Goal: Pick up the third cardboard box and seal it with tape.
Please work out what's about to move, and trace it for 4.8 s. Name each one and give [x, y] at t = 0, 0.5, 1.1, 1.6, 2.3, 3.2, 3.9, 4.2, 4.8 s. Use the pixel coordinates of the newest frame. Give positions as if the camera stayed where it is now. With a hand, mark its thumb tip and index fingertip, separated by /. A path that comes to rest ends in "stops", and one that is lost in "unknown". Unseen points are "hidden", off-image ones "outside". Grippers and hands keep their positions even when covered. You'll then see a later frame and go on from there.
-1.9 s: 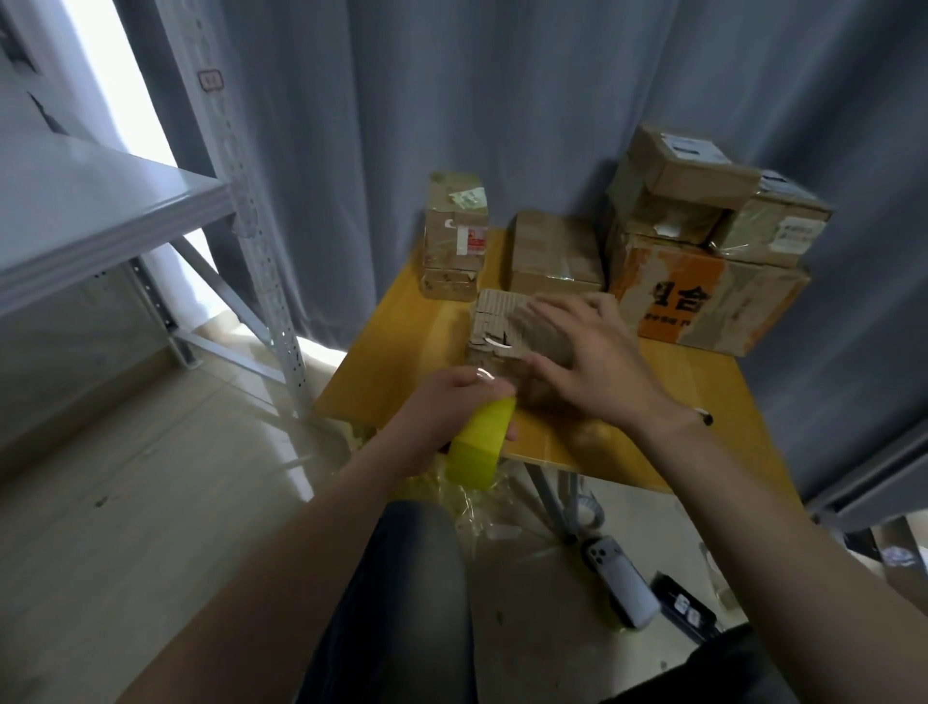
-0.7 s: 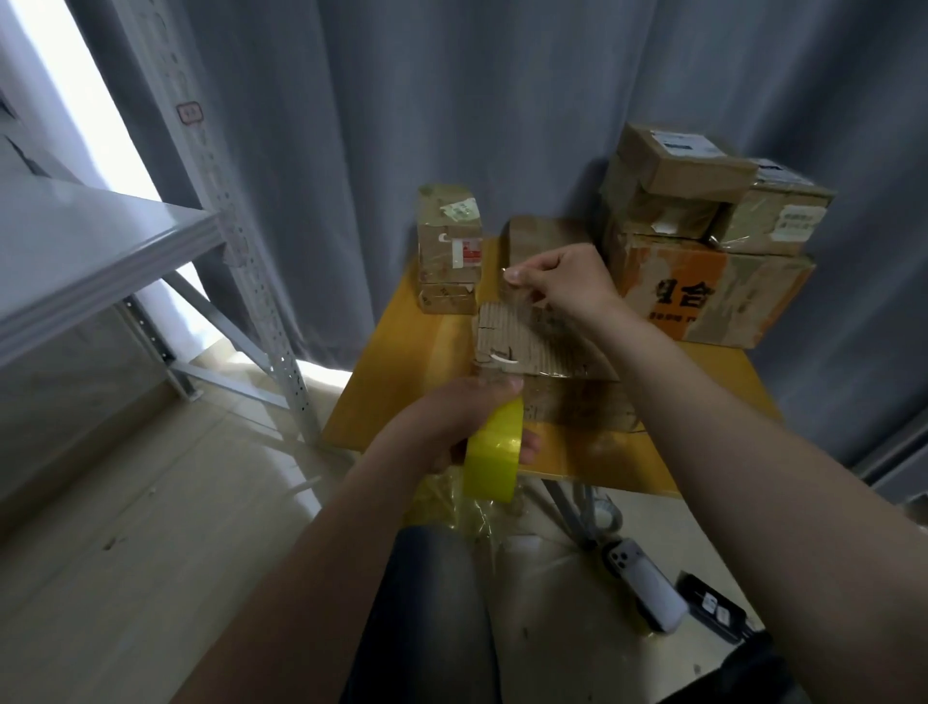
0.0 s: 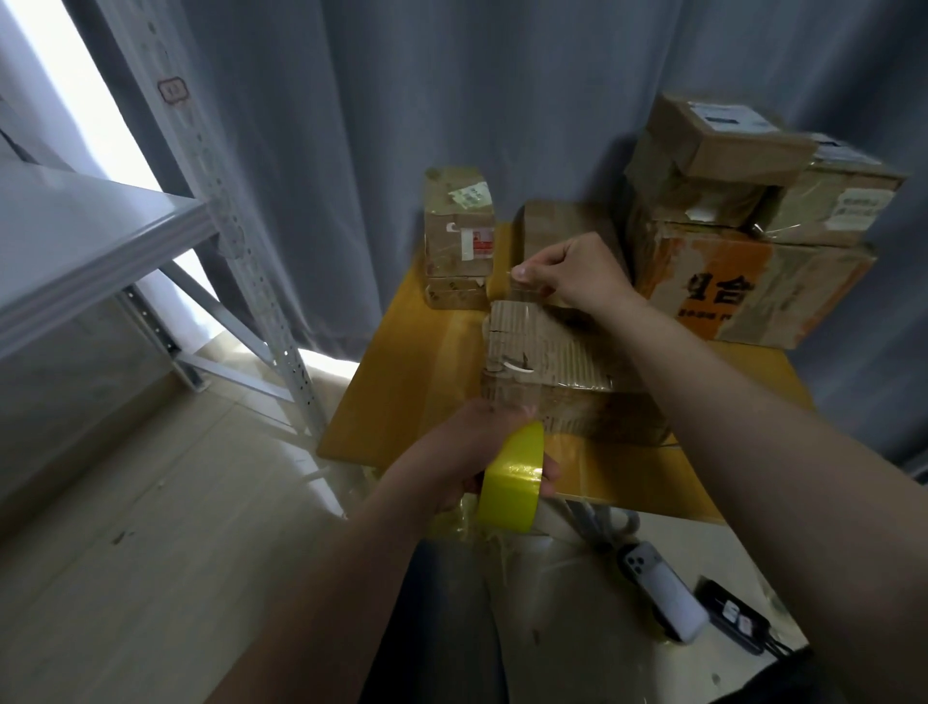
yellow tape roll: [512, 478] [507, 474] [513, 469] [512, 471] [586, 490] [676, 479] [567, 353] [557, 353] [598, 468]
worn cardboard box with white label: [571, 372] [571, 372] [571, 372] [571, 372] [571, 372] [597, 368] [554, 374] [549, 381] [568, 354]
left hand: [532, 404]/[540, 427] [528, 402]/[530, 419] [534, 402]/[535, 418] [533, 399]/[533, 416] [566, 375]/[559, 415] [566, 429]/[517, 365] [548, 432]/[487, 318] [538, 416]/[481, 334] [540, 418]/[491, 347]
right hand: [514, 270]/[517, 274] [502, 288]/[514, 299] [482, 330]/[495, 293] [485, 296]/[492, 317] [574, 425]/[569, 479] [684, 452]/[675, 458] [588, 293]/[576, 343] [558, 271]/[554, 343] [601, 403]/[586, 455]

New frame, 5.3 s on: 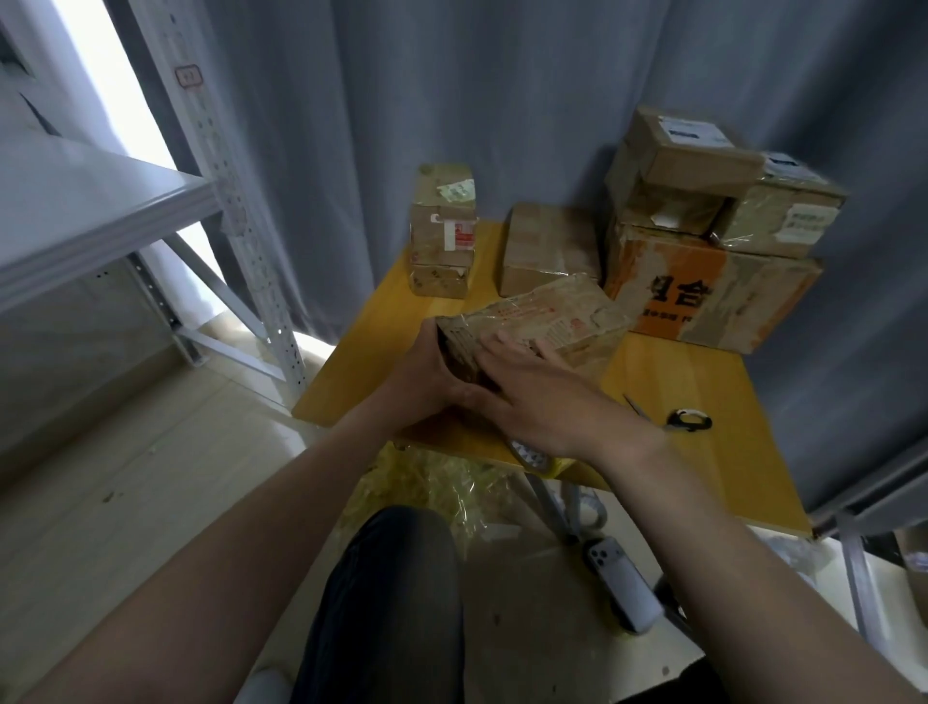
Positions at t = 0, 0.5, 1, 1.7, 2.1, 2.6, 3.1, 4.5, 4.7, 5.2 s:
yellow tape roll: [539, 454] [539, 454] [528, 403] [512, 327] [484, 296] [504, 350] [512, 424] [498, 419] [521, 428] [484, 326]
worn cardboard box with white label: [539, 340] [544, 338] [533, 338] [536, 344] [527, 347] [516, 333] [526, 343] [528, 340] [526, 340] [510, 342]
left hand: [501, 389]/[457, 333] [463, 373]/[448, 339] [493, 392]/[456, 331] [464, 319]/[443, 322] [491, 395]/[443, 291] [497, 380]/[442, 288] [496, 383]/[446, 291] [493, 388]/[451, 302] [501, 387]/[453, 311] [462, 338]/[441, 353]
right hand: [459, 384]/[469, 338] [437, 350]/[457, 315] [492, 414]/[507, 350] [515, 323]/[507, 330] [498, 285]/[484, 296] [509, 291]/[494, 331] [508, 381]/[509, 401] [479, 415]/[486, 345] [495, 421]/[527, 397] [495, 306]/[491, 308]

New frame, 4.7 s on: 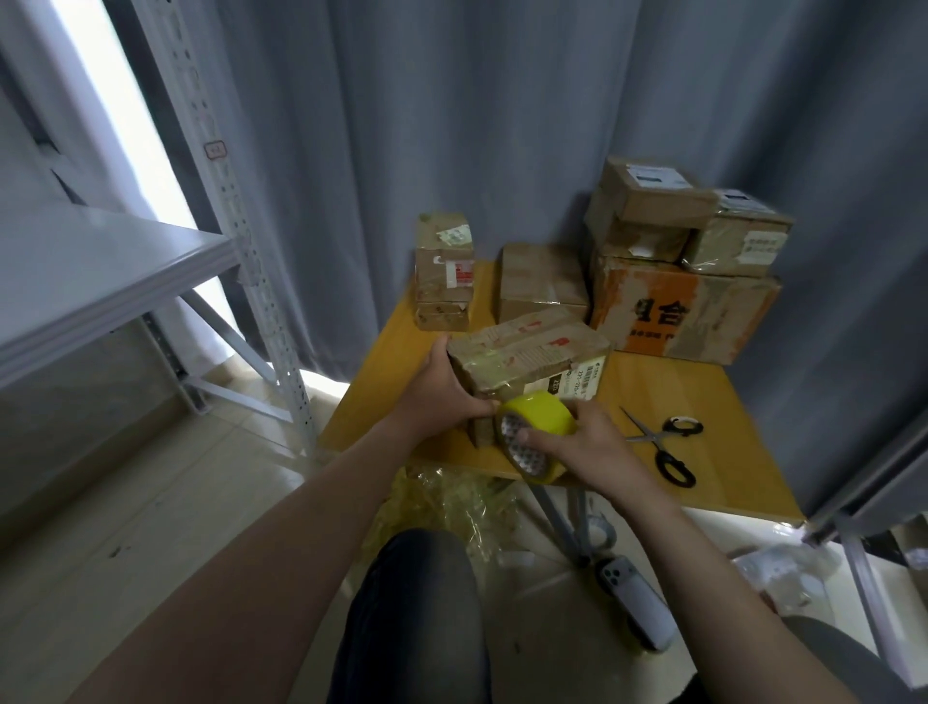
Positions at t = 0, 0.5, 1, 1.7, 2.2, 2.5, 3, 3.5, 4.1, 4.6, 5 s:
yellow tape roll: [534, 437] [498, 346] [457, 318] [509, 423] [497, 433] [497, 433] [497, 433] [530, 419] [492, 341] [489, 335] [527, 426]
worn cardboard box with white label: [528, 363] [513, 365] [497, 348] [505, 348] [502, 348] [504, 346] [503, 347] [514, 356] [509, 383] [518, 376] [528, 361]
left hand: [511, 404]/[461, 340] [473, 362]/[452, 378] [487, 397]/[419, 333] [487, 395]/[435, 333] [487, 396]/[433, 332] [481, 372]/[440, 342] [479, 367]/[437, 342] [496, 385]/[455, 356] [450, 356]/[455, 359] [498, 415]/[451, 351] [501, 411]/[461, 348]
right hand: [510, 432]/[535, 412] [504, 330]/[500, 332] [458, 303]/[457, 335] [503, 366]/[513, 422] [485, 377]/[508, 328] [439, 376]/[452, 351] [425, 366]/[437, 343] [517, 398]/[527, 395] [505, 337]/[502, 339] [490, 318]/[491, 339] [520, 376]/[527, 418]

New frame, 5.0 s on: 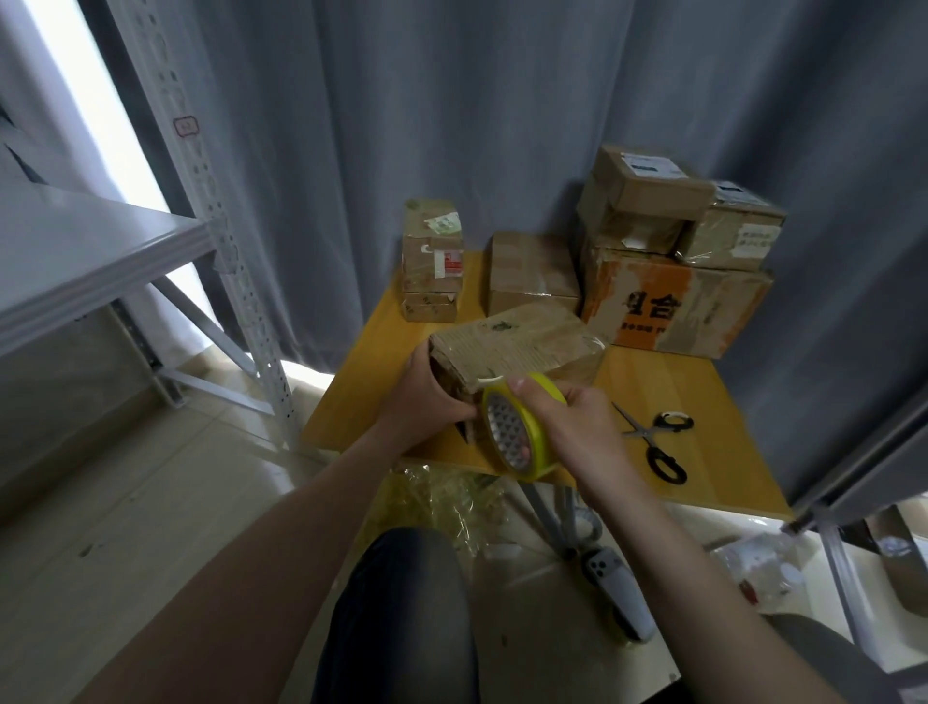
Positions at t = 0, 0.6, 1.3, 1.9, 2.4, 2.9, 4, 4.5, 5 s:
yellow tape roll: [521, 427] [506, 446] [506, 446] [505, 424] [489, 459] [481, 452] [479, 451] [479, 453] [480, 460]
black-handled scissors: [654, 437] [654, 437] [654, 437] [654, 437] [654, 437] [654, 437] [587, 425] [538, 392] [550, 415]
left hand: [491, 407]/[449, 341] [495, 409]/[449, 344] [486, 395]/[446, 343] [489, 388]/[452, 305] [465, 376]/[492, 329] [462, 360]/[467, 343] [499, 405]/[497, 422] [498, 406]/[499, 411] [509, 414]/[512, 418]
right hand: [512, 373]/[519, 417] [471, 403]/[486, 345] [426, 371]/[441, 330] [499, 411]/[502, 424] [492, 406]/[491, 462] [549, 403]/[543, 415] [589, 445]/[585, 440] [539, 411]/[540, 402] [542, 434]/[537, 425]

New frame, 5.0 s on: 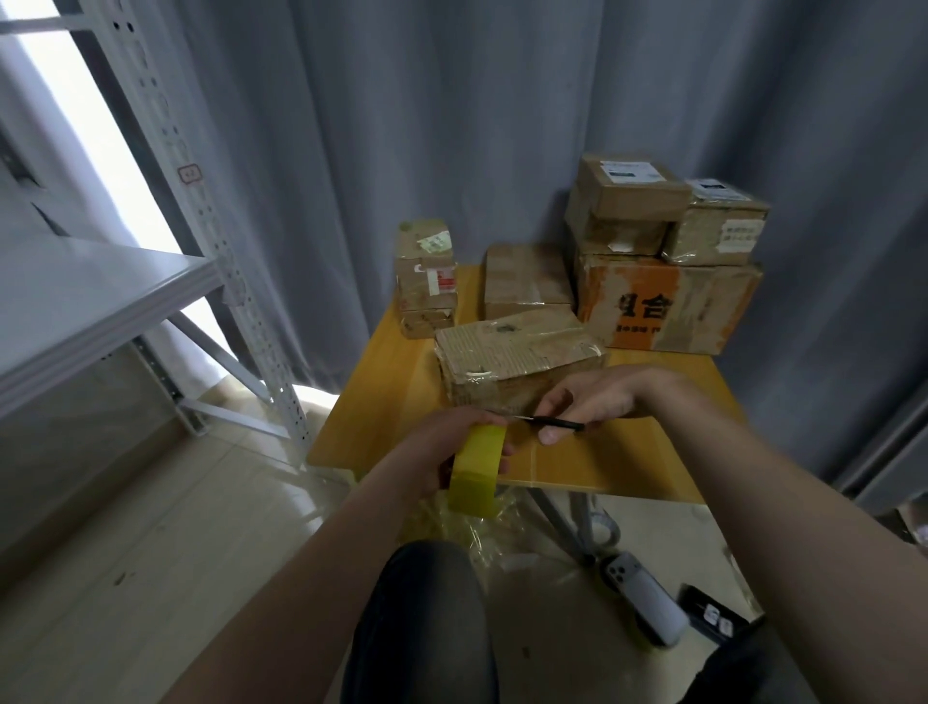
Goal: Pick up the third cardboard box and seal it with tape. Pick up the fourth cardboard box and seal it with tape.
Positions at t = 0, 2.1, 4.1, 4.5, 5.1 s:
yellow tape roll: [477, 469] [421, 433] hidden [432, 377] [432, 380]
worn cardboard box with white label: [519, 359] [513, 369] [417, 202] [419, 203] [422, 207]
black-handled scissors: [539, 421] [593, 426] stops
left hand: [503, 423]/[507, 427] [427, 380]/[434, 385] unknown
right hand: [534, 441]/[531, 432] [464, 386]/[463, 357] [392, 201]/[426, 185] [424, 181]/[438, 185] [491, 296]/[506, 284]

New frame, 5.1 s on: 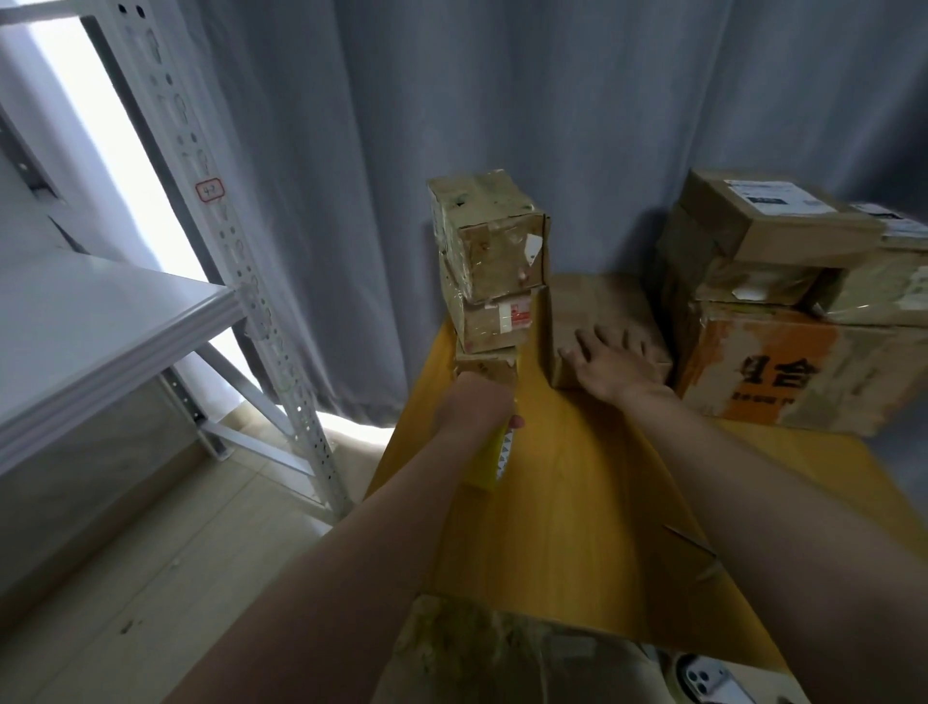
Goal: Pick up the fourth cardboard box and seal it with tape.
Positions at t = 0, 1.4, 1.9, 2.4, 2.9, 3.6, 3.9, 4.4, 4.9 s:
yellow tape roll: [492, 454] [462, 535] [532, 551] [541, 517] [541, 613] outside outside outside outside
flat plain cardboard box: [605, 328] [616, 469] [660, 504] [644, 488] [596, 546] stops
left hand: [513, 406]/[500, 411] [472, 459]/[490, 471] [537, 483]/[555, 488] [537, 436]/[568, 434] [555, 494]/[585, 521] [678, 668]/[640, 608] outside [580, 667]/outside [578, 645]/[600, 678]
right hand: [565, 345]/[580, 326] [569, 588]/[599, 489] [669, 657]/[698, 563] [783, 452]/[767, 448] [678, 450]/[655, 446] [632, 513]/[630, 523] [604, 478]/[609, 484] [551, 476]/[562, 493] [515, 587]/[520, 517]

